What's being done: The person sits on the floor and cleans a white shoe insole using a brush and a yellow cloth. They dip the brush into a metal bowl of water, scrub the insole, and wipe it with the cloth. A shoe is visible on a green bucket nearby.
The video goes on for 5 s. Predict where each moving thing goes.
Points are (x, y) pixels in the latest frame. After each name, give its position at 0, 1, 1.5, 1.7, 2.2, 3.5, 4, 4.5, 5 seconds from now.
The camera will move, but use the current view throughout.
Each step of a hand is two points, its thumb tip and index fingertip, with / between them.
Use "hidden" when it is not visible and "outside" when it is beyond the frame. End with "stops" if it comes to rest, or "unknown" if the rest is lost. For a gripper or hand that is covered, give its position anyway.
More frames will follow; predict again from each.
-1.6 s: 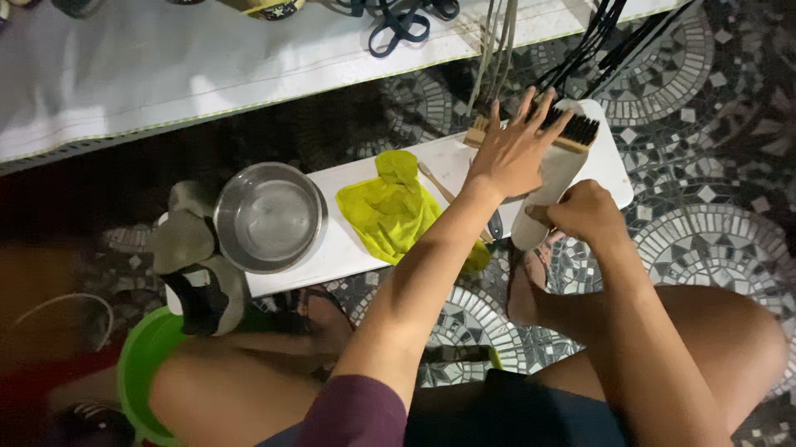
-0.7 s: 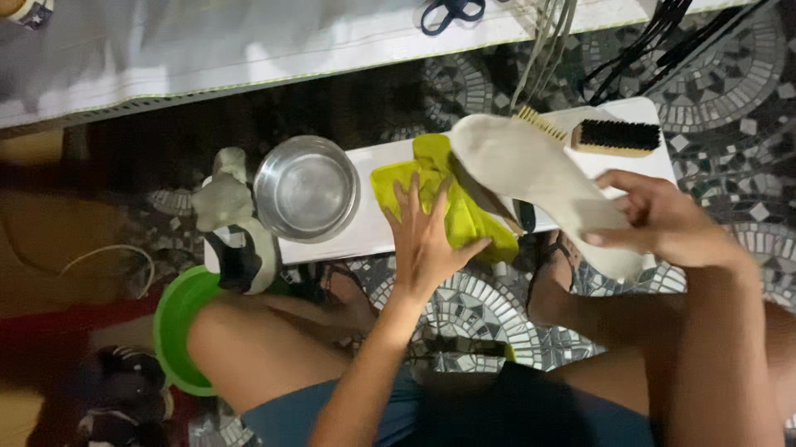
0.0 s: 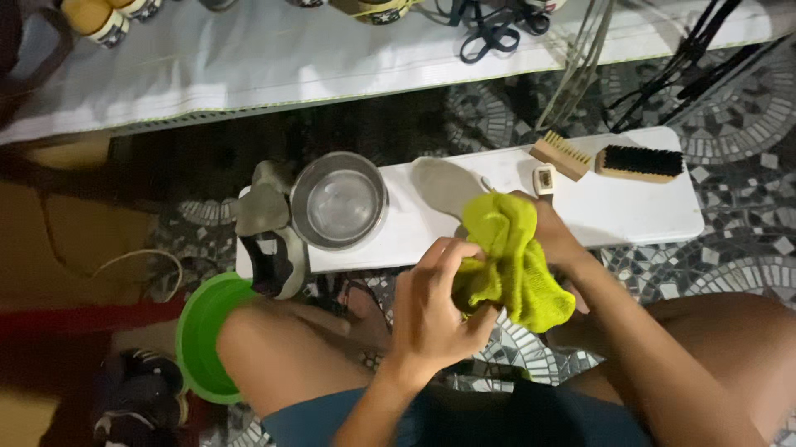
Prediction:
yellow cloth: (512, 261) (612, 201) (623, 203) (593, 195) stops
black-bristled wooden brush: (639, 163) (626, 148) (673, 154) (675, 158) (673, 159) (594, 151) (607, 134) stops
small yellow-bristled wooden brush: (561, 155) (561, 155) (561, 155) (564, 153) (571, 147) (438, 240) (422, 223) (475, 217) (481, 209)
left hand: (486, 306)/(480, 257) (617, 233)/(623, 204) (628, 235)/(651, 183) (589, 175)/(593, 131) (555, 161)/(563, 138) (447, 256)/(446, 233) (453, 246)/(445, 218) (388, 229)/(382, 203) (296, 253)/(234, 197)
right hand: (514, 215)/(515, 192) (640, 190)/(639, 137) (697, 184)/(698, 152) (667, 173)/(686, 166) (671, 171)/(691, 177) (596, 169)/(610, 125) (502, 212)/(503, 179) (492, 216)/(498, 193) (466, 223)/(487, 191)

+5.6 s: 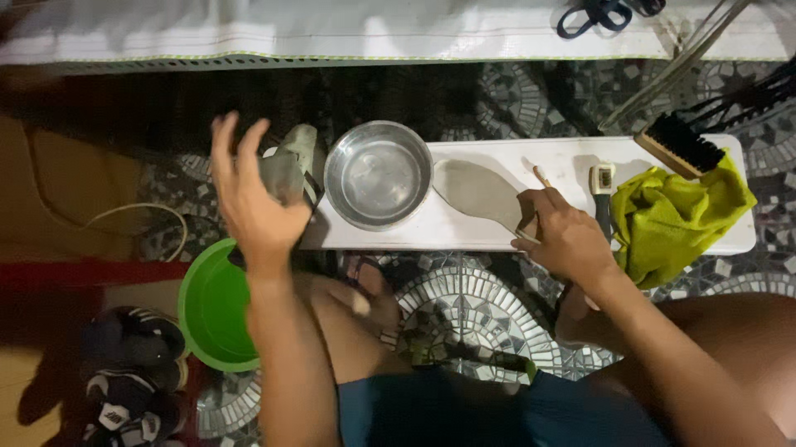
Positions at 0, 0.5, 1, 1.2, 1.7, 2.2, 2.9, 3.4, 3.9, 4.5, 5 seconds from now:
white shoe insole: (498, 202) (528, 198) (536, 205) (536, 207) (507, 188) (516, 181) (493, 205) (498, 207) (503, 202) (487, 206) (504, 213)
small yellow-bristled wooden brush: (530, 214) (570, 203) (601, 207) (601, 207) (618, 205) (607, 203) (407, 178) (373, 166) (371, 170) (382, 161) (428, 157)
gray sneaker with black stripes: (294, 176) (277, 198) stops
wooden toothbrush: (542, 178) (582, 161) (597, 163) (597, 162) (615, 161) (613, 174) stops
gray-handled brush with white head: (602, 199) (602, 199) (613, 168) (613, 167) (631, 164) (632, 194) stops
left hand: (291, 192)/(267, 125) (482, 238)/(505, 205) (484, 230)/(493, 204) (479, 234)/(482, 213) (478, 242)/(464, 219) (508, 241)/(508, 193) (500, 244)/(497, 205) (497, 235)/(493, 207) (504, 266)/(492, 223) (486, 246)/(485, 220) (504, 256)/(492, 249)
right hand: (517, 245)/(523, 199) (562, 225)/(562, 178) (589, 237)/(585, 183) (597, 239)/(587, 182) (615, 237)/(607, 173) (587, 216)/(596, 189) (384, 154)/(387, 145) (386, 183)/(367, 146) (395, 187)/(375, 140) (389, 174)/(384, 139) (428, 180)/(442, 142)

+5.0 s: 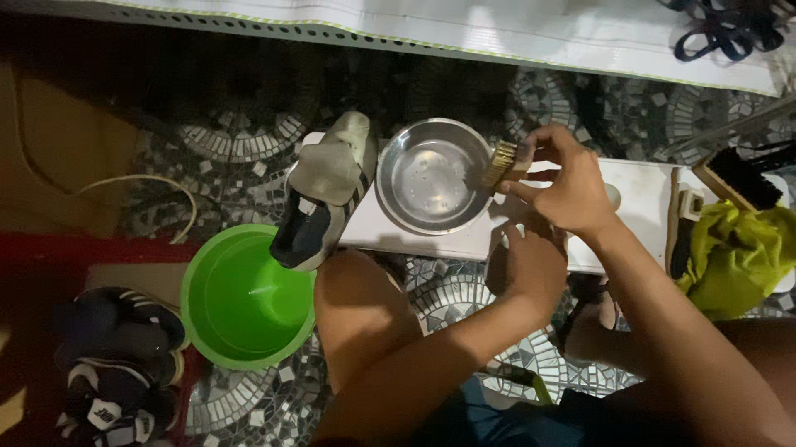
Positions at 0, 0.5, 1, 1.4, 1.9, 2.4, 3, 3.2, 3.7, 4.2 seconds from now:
white shoe insole: (557, 230) (566, 218) (568, 244) (564, 247) stops
small yellow-bristled wooden brush: (507, 165) (635, 187) (609, 201) (611, 199) (593, 211) (590, 208) (597, 200) (592, 210) (606, 205) (595, 211)
left hand: (560, 275)/(544, 266) (541, 249)/(544, 234) (558, 250)/(561, 223) (556, 253)/(566, 208) (554, 250)/(561, 205) (553, 252)/(562, 205) stops
right hand: (504, 189)/(527, 151) (629, 202)/(657, 176) (617, 206)/(633, 168) (602, 209)/(615, 171) (585, 236)/(596, 186) (581, 241)/(586, 187) (588, 221)/(607, 176) (586, 233)/(598, 192) (585, 230)/(606, 185) (587, 242)/(600, 192)

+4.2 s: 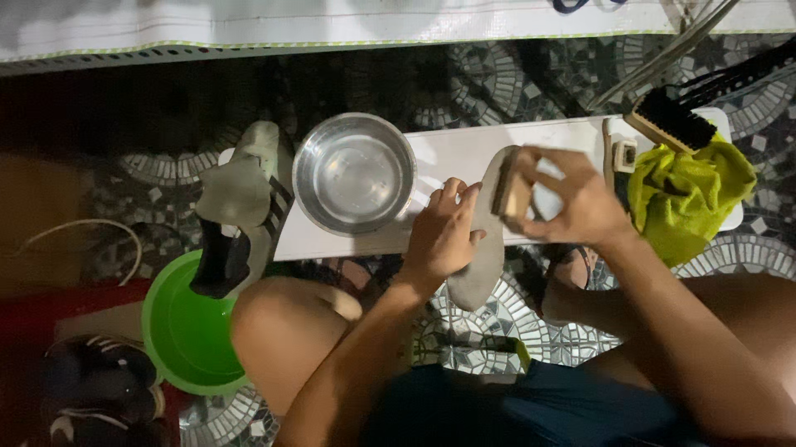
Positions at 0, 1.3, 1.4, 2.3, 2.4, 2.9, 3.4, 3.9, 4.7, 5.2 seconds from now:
small yellow-bristled wooden brush: (512, 186) (498, 190) (507, 174) (510, 167) (497, 191) (510, 166) (490, 195) (519, 184) stops
left hand: (480, 236)/(480, 188) (480, 233)/(473, 179) (480, 233)/(469, 171) (465, 227)/(468, 207) (468, 228)/(467, 206) (468, 230)/(461, 217) (468, 233)/(460, 223) (483, 242)/(464, 221) (486, 254)/(463, 215) (478, 248)/(462, 220)
right hand: (511, 219)/(513, 166) (492, 221)/(496, 170) (498, 203)/(514, 149) (493, 196)/(508, 150) (482, 221)/(488, 178) (500, 191)/(518, 145) (483, 225)/(481, 175) (513, 211)/(518, 155) (512, 216)/(514, 167) (510, 219)/(512, 171)

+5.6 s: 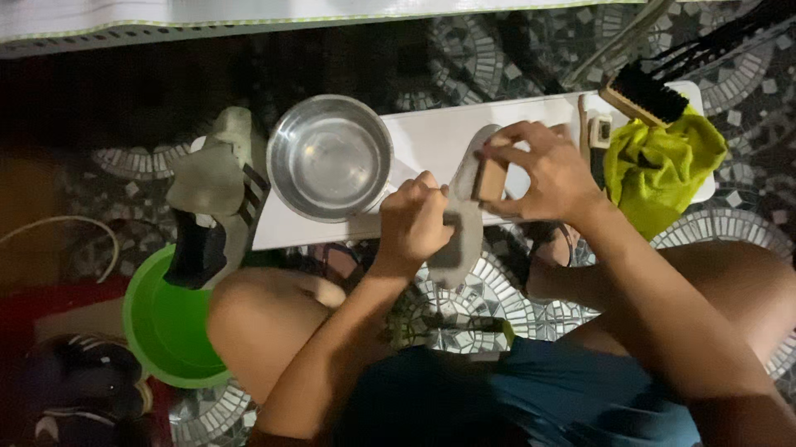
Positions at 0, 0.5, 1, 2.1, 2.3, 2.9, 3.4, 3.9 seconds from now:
small yellow-bristled wooden brush: (490, 174) (497, 170) (499, 162) (488, 179) (494, 161) (477, 173) (474, 167) (476, 160)
right hand: (487, 204)/(490, 157) (488, 198)/(499, 154) (487, 187)/(502, 136) (482, 208)/(486, 162) (483, 181)/(501, 140) (469, 209)/(472, 156) (467, 192)/(479, 149) (463, 179)/(486, 138)

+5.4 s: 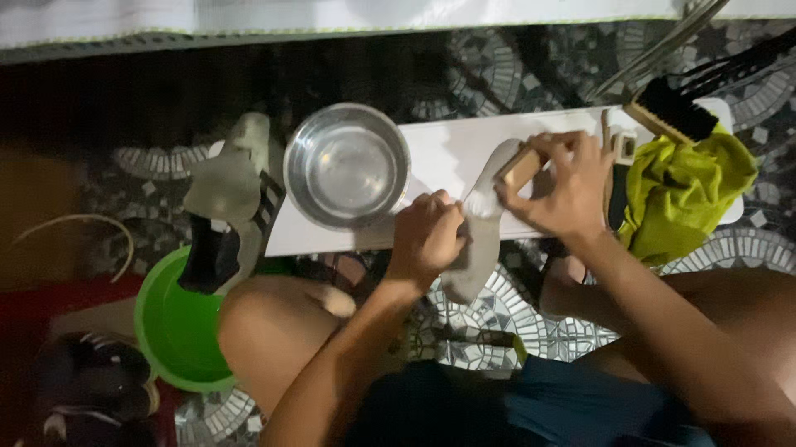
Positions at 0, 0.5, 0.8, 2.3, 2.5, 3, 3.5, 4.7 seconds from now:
white shoe insole: (483, 220) (480, 215) (479, 214) (491, 208) (510, 186) (508, 184) (492, 181) (477, 209)
small yellow-bristled wooden brush: (520, 168) (499, 181) (499, 187) (409, 183) (360, 173) (357, 174) (359, 172) (393, 164)
left hand: (466, 231)/(452, 226) (461, 222)/(452, 217) (465, 205)/(453, 219) (505, 227)/(492, 232) (497, 257)/(475, 248) (490, 253)/(482, 247) (468, 236)/(467, 235) (483, 248)/(464, 237)
right hand: (500, 190)/(530, 143) (487, 200)/(511, 153) (490, 214)/(500, 164) (423, 221)/(404, 167) (378, 205)/(353, 158) (376, 204)/(348, 165) (380, 203)/(348, 171) (402, 201)/(392, 150)

